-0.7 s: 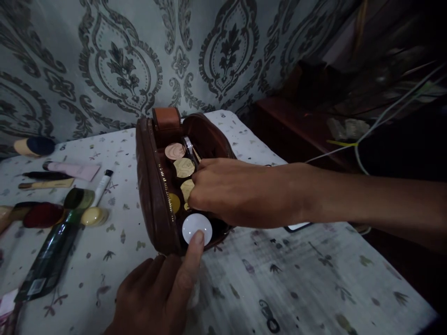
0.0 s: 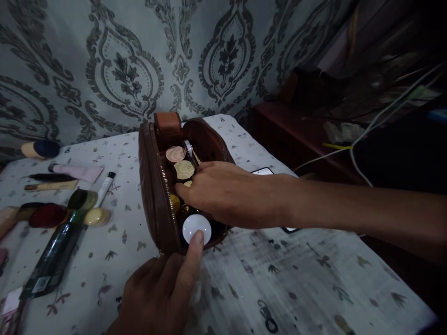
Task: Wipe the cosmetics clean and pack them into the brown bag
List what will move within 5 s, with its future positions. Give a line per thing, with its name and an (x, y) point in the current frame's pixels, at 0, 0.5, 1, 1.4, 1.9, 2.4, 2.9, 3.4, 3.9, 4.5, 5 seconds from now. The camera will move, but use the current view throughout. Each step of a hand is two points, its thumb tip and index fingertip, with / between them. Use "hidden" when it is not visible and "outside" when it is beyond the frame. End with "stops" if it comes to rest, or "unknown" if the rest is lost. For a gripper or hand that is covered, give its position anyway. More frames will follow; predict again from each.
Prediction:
white wipe: (196, 290) (196, 295) outside (147, 331) outside outside (63, 319) (57, 314) (94, 311) (87, 330) (85, 305)
pink lip gloss tube: (10, 312) (10, 312) (10, 312) (10, 312) (47, 310) (84, 308) (119, 305) (128, 268) (135, 278) (137, 282) (131, 283)
left hand: (178, 268)/(197, 237) (181, 268)/(197, 236) (164, 319)/(187, 298) outside/(152, 316) outside outside (69, 330)/(63, 301) (48, 310)/(55, 265) (95, 312)/(115, 271) (96, 322)/(110, 300) (88, 307)/(102, 275)
right hand: (199, 199)/(189, 202) (198, 196)/(184, 199) (199, 201)/(183, 200) outside outside outside outside outside/(105, 304) outside/(109, 284) outside/(105, 321) outside/(93, 331)

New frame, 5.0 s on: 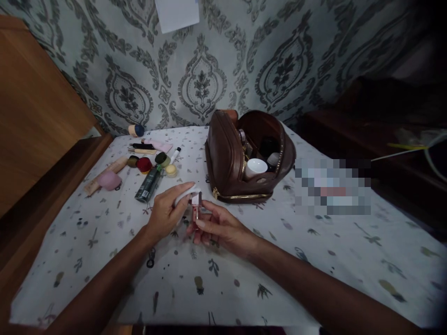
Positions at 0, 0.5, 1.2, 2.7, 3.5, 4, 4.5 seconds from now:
white wipe: (186, 195) (192, 195) (186, 205) (186, 210) (180, 193) (194, 223) (189, 210)
pink lip gloss tube: (196, 210) (202, 209) (208, 203) (207, 204) (207, 207) (207, 202) (208, 200)
left hand: (189, 196)/(195, 185) (189, 200)/(199, 188) (190, 200)/(199, 195) (192, 205)/(200, 202) (187, 193)/(193, 189) (200, 222)/(211, 218) (196, 208)/(205, 203)
right hand: (195, 221)/(188, 210) (198, 213)/(194, 206) (204, 203)/(200, 200) (205, 200)/(201, 207) (207, 199)/(198, 197) (206, 199)/(203, 197) (207, 200)/(201, 203)

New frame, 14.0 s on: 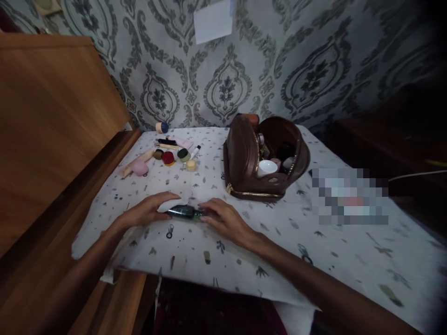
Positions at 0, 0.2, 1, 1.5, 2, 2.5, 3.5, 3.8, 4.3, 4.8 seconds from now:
white wipe: (168, 205) (173, 205) (165, 205) (178, 202) (193, 202) (175, 193) (177, 198) (189, 197) (181, 186) (201, 194)
dark green spray bottle: (186, 212) (188, 212) (187, 208) (191, 206) (185, 198) (192, 197) (197, 192) (198, 192) (200, 189) (208, 188)
left hand: (171, 215)/(179, 197) (176, 214)/(181, 197) (162, 205)/(163, 194) (173, 206)/(180, 194) (185, 209)/(193, 196) (172, 193)/(175, 181) (173, 193)/(175, 184) (184, 205)/(191, 194) (178, 186)/(181, 176) (197, 196)/(202, 184)
right hand: (202, 217)/(198, 206) (200, 222)/(195, 213) (202, 222)/(197, 213) (203, 216)/(196, 211) (207, 218)/(196, 211) (208, 215)/(201, 207) (207, 205)/(204, 195) (204, 209)/(203, 198) (210, 203)/(207, 194) (218, 194)/(212, 190)

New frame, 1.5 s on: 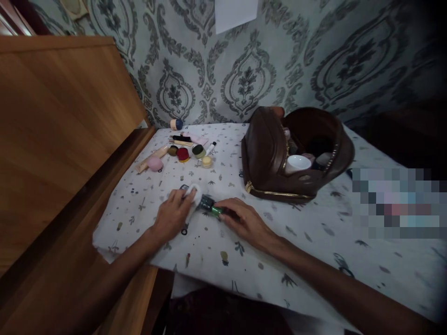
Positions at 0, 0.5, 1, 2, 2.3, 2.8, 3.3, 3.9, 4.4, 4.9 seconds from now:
white wipe: (193, 197) (209, 198) (190, 188) (192, 193) (205, 192) (196, 182) (218, 190) (203, 187) (206, 196) (209, 210)
dark green spray bottle: (205, 203) (199, 195) (206, 194) (212, 188) (212, 189) (215, 186) (223, 185) (222, 187) (211, 191) (225, 191)
left hand: (189, 201)/(195, 189) (201, 205)/(210, 192) (187, 188)/(191, 176) (188, 188)/(190, 179) (199, 201)/(207, 189) (193, 182)/(196, 171) (214, 192)/(219, 179) (210, 171)/(212, 175) unknown
right hand: (220, 213)/(212, 208) (224, 215)/(213, 208) (225, 212)/(218, 204) (225, 202)/(221, 191) (221, 206)/(220, 195) (229, 200)/(225, 191) (237, 190)/(230, 187) (243, 189)/(236, 184) (251, 190)/(240, 186) (240, 199)/(240, 182)

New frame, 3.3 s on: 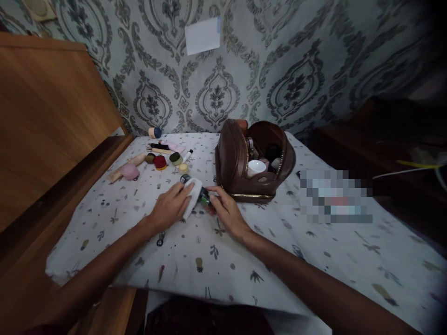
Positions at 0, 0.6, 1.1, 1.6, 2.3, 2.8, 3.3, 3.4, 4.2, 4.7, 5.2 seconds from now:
white wipe: (193, 195) (179, 193) (180, 203) (182, 216) (219, 186) hidden hidden hidden hidden hidden hidden
dark green spray bottle: (200, 192) (201, 194) (193, 200) (210, 201) (234, 210) (400, 77) (262, 124) (257, 125) (247, 130) (246, 137) (248, 137)
left hand: (189, 198)/(194, 185) (185, 178)/(188, 182) unknown
right hand: (209, 195)/(204, 192) (213, 193)/(209, 189) (218, 193)/(211, 190) (209, 202)/(211, 187) (228, 229)/(226, 207) (372, 84)/(384, 69) (258, 133)/(257, 125) (254, 137)/(253, 128) (247, 142)/(245, 133) (248, 149)/(241, 142) (249, 144)/(245, 141)

